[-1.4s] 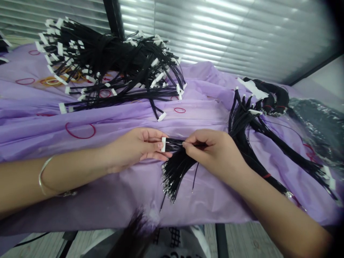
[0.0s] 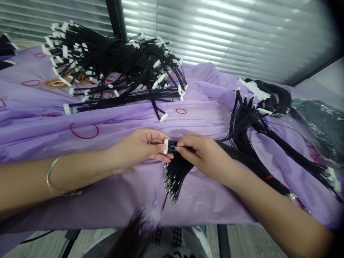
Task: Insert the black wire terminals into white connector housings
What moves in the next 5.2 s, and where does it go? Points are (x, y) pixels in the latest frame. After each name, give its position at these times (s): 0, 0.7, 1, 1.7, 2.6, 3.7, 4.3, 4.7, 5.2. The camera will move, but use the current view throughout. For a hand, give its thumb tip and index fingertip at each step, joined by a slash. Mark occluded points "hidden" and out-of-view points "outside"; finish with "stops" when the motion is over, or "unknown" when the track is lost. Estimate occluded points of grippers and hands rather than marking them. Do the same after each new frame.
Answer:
right hand: (179, 149)/(179, 156) (190, 151)/(187, 153) (183, 149)/(179, 150) (183, 149)/(178, 153) (193, 160)/(189, 166) (185, 148)/(186, 153) (181, 149)/(179, 151) (180, 149)/(177, 150) (189, 155)/(184, 157)

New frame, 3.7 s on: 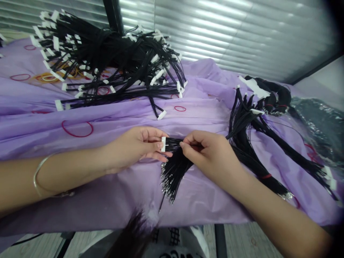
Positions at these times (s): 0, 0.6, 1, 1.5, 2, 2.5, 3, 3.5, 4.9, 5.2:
right hand: (184, 146)/(184, 152) (179, 148)/(178, 149) (178, 147)/(175, 148) (187, 154)/(183, 156) (183, 152)/(181, 157) (184, 149)/(179, 153) (178, 152)/(173, 147) (180, 154)/(175, 157) (176, 149)/(177, 157) (174, 150)/(175, 157)

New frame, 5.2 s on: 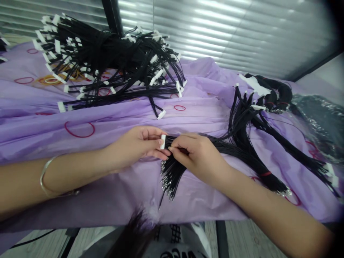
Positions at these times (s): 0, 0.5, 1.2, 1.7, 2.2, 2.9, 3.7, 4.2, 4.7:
white connector with black wires: (163, 142) (162, 141) (162, 143) (168, 133) (162, 134) (270, 126) hidden hidden hidden
white connector with black wires: hidden hidden hidden hidden hidden hidden (150, 75) (125, 98) (146, 134)
left hand: (167, 142)/(172, 140) (166, 141)/(169, 140) (166, 143)/(169, 140) (169, 136)/(175, 127) (172, 211)/(190, 170) (171, 218)/(195, 170) (163, 162)/(179, 160) (141, 106)/(159, 115) (155, 124)/(156, 124)
right hand: (173, 149)/(174, 155) (178, 165)/(176, 168) (178, 148)/(178, 155) (220, 133)/(206, 123) (237, 124)/(232, 124) (309, 128)/(308, 135) (152, 78)/(155, 78) (343, 36)/(317, 40) (228, 108)/(220, 105)

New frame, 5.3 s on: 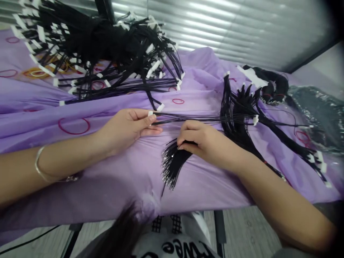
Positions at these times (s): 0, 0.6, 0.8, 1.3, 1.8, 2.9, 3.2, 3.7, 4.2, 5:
white connector with black wires: (152, 115) (154, 116) (156, 118) (160, 133) (161, 133) (163, 138) stops
left hand: (159, 118)/(163, 119) (161, 121)/(166, 120) (161, 122)/(165, 120) (168, 135)/(171, 132) (168, 136)/(173, 135) (170, 139)/(174, 141) (170, 139)/(175, 141) (169, 140)/(174, 142) stops
right hand: (182, 145)/(178, 147) (181, 141)/(177, 141) (182, 146)/(180, 147) (183, 144)/(178, 146) (182, 137)/(180, 142) (183, 139)/(182, 145) (183, 139)/(180, 145) (181, 139)/(179, 144) stops

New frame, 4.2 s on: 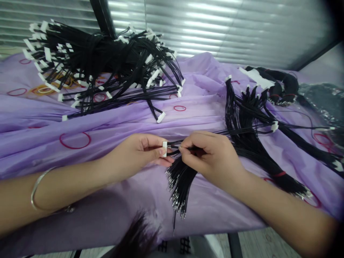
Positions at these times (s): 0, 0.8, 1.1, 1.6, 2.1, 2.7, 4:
right hand: (185, 151)/(184, 155) (184, 152)/(183, 157) (184, 155)/(183, 161) (183, 153)/(182, 159) (183, 152)/(182, 158) (184, 154)/(184, 160) (177, 152)/(177, 159)

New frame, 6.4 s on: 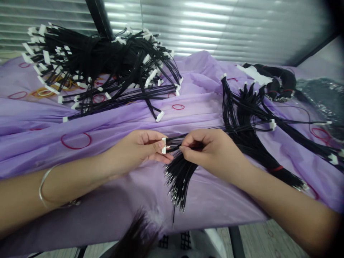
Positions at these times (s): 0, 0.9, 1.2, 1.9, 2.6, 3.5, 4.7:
right hand: (186, 150)/(186, 156) (180, 152)/(179, 157) (179, 151)/(179, 155) (177, 150)/(177, 156) (178, 148)/(178, 152) (177, 146)/(178, 150) (176, 146)/(177, 153)

